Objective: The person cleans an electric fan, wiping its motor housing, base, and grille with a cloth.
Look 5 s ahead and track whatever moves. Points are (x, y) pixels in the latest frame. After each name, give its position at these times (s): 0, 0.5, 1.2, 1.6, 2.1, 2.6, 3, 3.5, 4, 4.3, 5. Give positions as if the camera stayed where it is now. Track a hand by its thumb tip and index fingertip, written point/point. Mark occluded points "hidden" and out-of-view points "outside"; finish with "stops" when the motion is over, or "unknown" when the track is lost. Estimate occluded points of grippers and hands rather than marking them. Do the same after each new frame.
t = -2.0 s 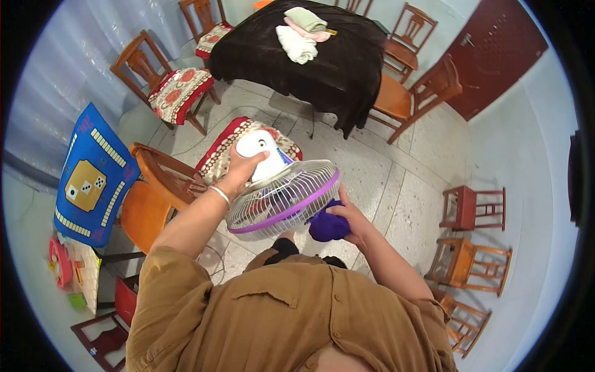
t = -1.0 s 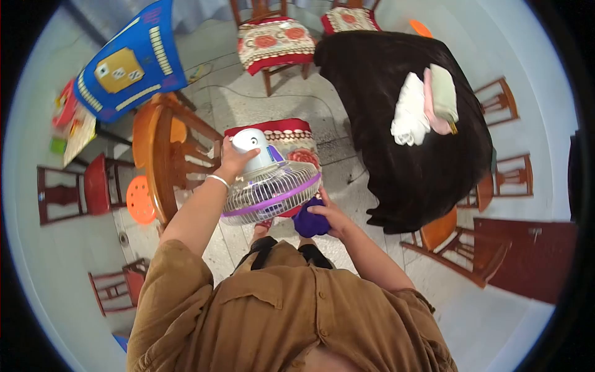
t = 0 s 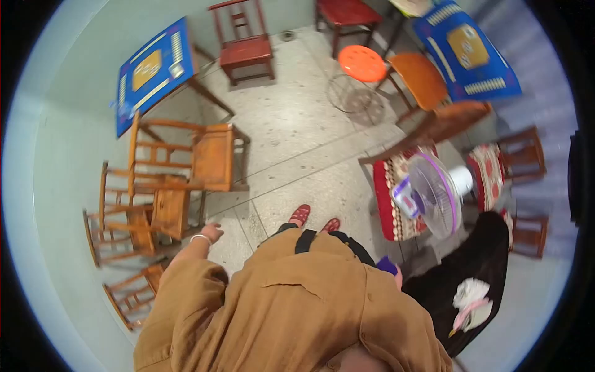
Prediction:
purple cloth: (386, 266) (358, 250) (301, 327) (319, 337) (340, 346) (378, 316) (380, 256) (381, 241) (382, 229) (362, 213) (346, 209)
small light wooden chair: (193, 158) (193, 158) (193, 156) (212, 160) (266, 226) (283, 237) (335, 204) (335, 204) hidden hidden hidden
tall wooden chair with floral cushion: (414, 163) (414, 163) (414, 163) (414, 163) (414, 163) (414, 163) (414, 163) (416, 140) (400, 140) (376, 128) (362, 123)
left hand: (222, 233)/(218, 226) (187, 251)/(177, 242) (151, 193)/(150, 177) (176, 198)/(176, 188) (245, 270)/(243, 260) (265, 256)/(262, 250) (366, 170)/(370, 153) (410, 153)/(408, 144) (388, 147)/(390, 139) (369, 121)/(369, 118) (339, 111)/(339, 97)
right hand: (395, 262)/(388, 260) (357, 241)/(363, 235) (292, 332)/(299, 330) (289, 349)/(296, 347) (340, 347)/(345, 343) (370, 321)/(375, 314) (385, 253)/(389, 251) (402, 223)/(398, 223) (392, 226)/(389, 225) (376, 211)/(372, 212) (360, 209)/(367, 208)

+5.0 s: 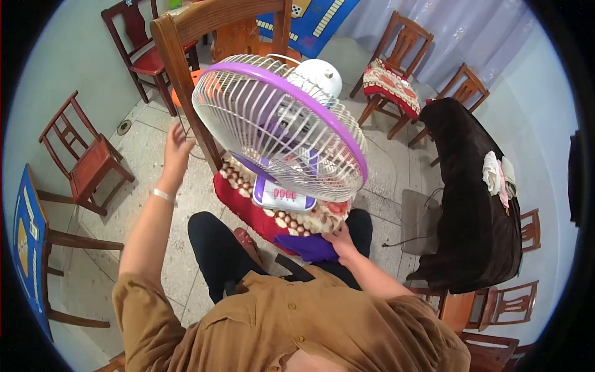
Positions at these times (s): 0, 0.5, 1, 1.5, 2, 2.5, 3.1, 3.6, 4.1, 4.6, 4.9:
white and purple electric fan: (286, 132) (286, 132) (286, 132) (286, 132) (311, 140) (311, 141) (310, 139) (311, 137) (310, 140) stops
purple cloth: (308, 246) (344, 213) (374, 141) (338, 175) (311, 200) (315, 196) (307, 190) (307, 195) (307, 200) (307, 205) (292, 204)
tall wooden chair with floral cushion: (237, 139) (230, 167) stops
left hand: (192, 138)/(182, 124) (238, 239)/(240, 229) (248, 239)/(254, 233) (248, 234)/(250, 226) (263, 196)/(252, 186) (276, 200)/(254, 189) (277, 201)/(255, 189) (276, 202)/(257, 186) (276, 202)/(257, 185) (274, 200)/(257, 184) (266, 201)/(257, 186)
right hand: (324, 231)/(328, 221) (352, 181)/(348, 188) (386, 105)/(380, 119) (367, 168)/(363, 166) (306, 203)/(306, 193) (311, 203)/(313, 191) (309, 197)/(307, 189) (315, 186)/(314, 178) (307, 193)/(305, 186) (297, 221)/(293, 209) (289, 227)/(281, 216)

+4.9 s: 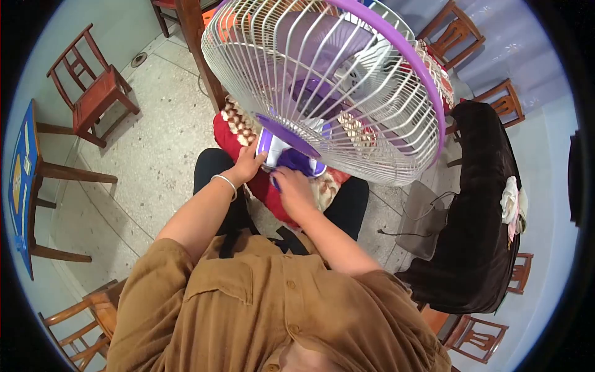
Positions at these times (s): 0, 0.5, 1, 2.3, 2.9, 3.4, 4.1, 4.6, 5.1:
white and purple electric fan: (324, 93) (327, 95) (321, 89) (339, 117) (352, 112) (373, 185) (358, 88) (380, 120) (360, 54)
purple cloth: (292, 164) (321, 173) hidden hidden (294, 216) (294, 209) (296, 196) (279, 193) (306, 170)
left hand: (265, 154)/(259, 136) (266, 155)/(259, 136) (265, 156)/(261, 136) (284, 195)/(282, 193) (328, 95)/(335, 74) (324, 128)/(340, 94) (305, 118)/(276, 75) (308, 151)/(299, 128) (317, 129)/(300, 108)
right hand: (284, 189)/(277, 174) (319, 176)/(329, 166) (326, 158)/(330, 146) (344, 137)/(342, 131) (298, 211)/(293, 208) (305, 220)/(304, 206) (291, 186)/(304, 163) (277, 177)/(303, 143) (296, 148)/(304, 114)

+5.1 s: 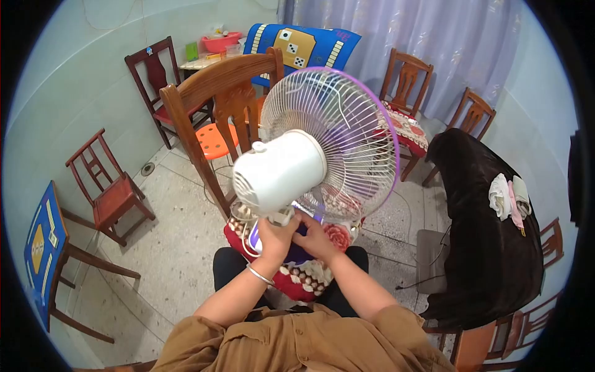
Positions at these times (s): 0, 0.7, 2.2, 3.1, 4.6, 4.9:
purple cloth: (299, 249) (322, 266) (323, 197) (325, 200) (304, 174) (328, 182)
left hand: (298, 218)/(283, 206) (292, 245)/(275, 217) (298, 214)/(257, 171) (297, 217)/(260, 171) (295, 223)/(264, 172) (297, 222)/(264, 170)
right hand: (288, 235)/(289, 209) (340, 260)/(326, 251) (320, 206)/(317, 197) (313, 217)/(319, 202) (299, 207)/(295, 181) (308, 211)/(317, 183)

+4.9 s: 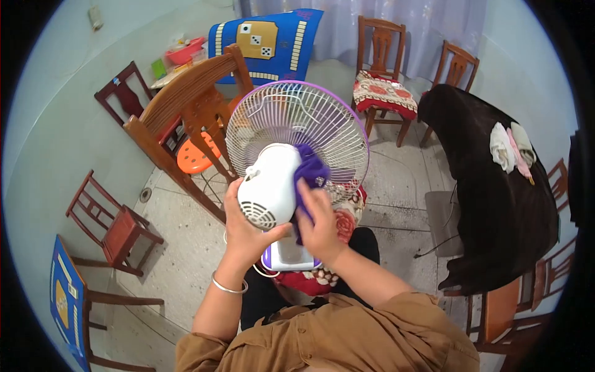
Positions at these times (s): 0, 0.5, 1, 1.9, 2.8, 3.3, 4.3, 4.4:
purple cloth: (311, 177) (313, 230) (260, 295) (230, 179) (242, 178) (260, 151) (224, 205) (230, 192)
left hand: (288, 226)/(241, 181) (282, 228)/(229, 185) (230, 266)/(250, 263) (226, 189)/(237, 171) (228, 192)/(254, 173) (234, 147)/(272, 145) (227, 216)/(233, 204) (228, 205)/(234, 191)
right hand: (298, 212)/(299, 182) (313, 239)/(321, 203) (283, 240)/(279, 198) (277, 223)/(284, 162) (276, 225)/(292, 161) (273, 221)/(291, 157) (268, 220)/(284, 159) (271, 221)/(285, 161)

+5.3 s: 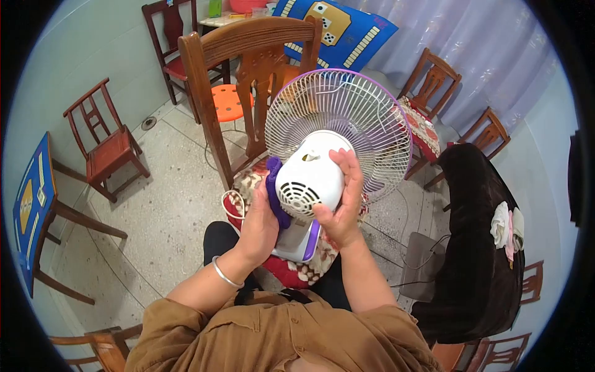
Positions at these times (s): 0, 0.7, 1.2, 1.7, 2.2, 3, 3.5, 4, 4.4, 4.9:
purple cloth: (275, 189) (282, 188) (287, 142) (268, 218) (302, 264) (337, 215) (331, 230) (326, 224) (328, 224) (322, 233)
left hand: (253, 186)/(279, 166) (308, 216)/(310, 186) (266, 141)/(299, 139) (250, 212)/(266, 204) (284, 252)/(285, 238) (310, 228)/(307, 206) (298, 226)/(298, 205) (295, 225)/(297, 207) (299, 225)/(296, 207) (300, 226)/(297, 209)
right hand: (313, 207)/(345, 153) (328, 196)/(347, 151) (325, 195)/(345, 150) (350, 217)/(372, 185) (294, 270)/(299, 258) (349, 207)/(334, 196) (337, 227)/(329, 212) (315, 237)/(317, 219) (327, 229)/(324, 209) (312, 219)/(306, 208)

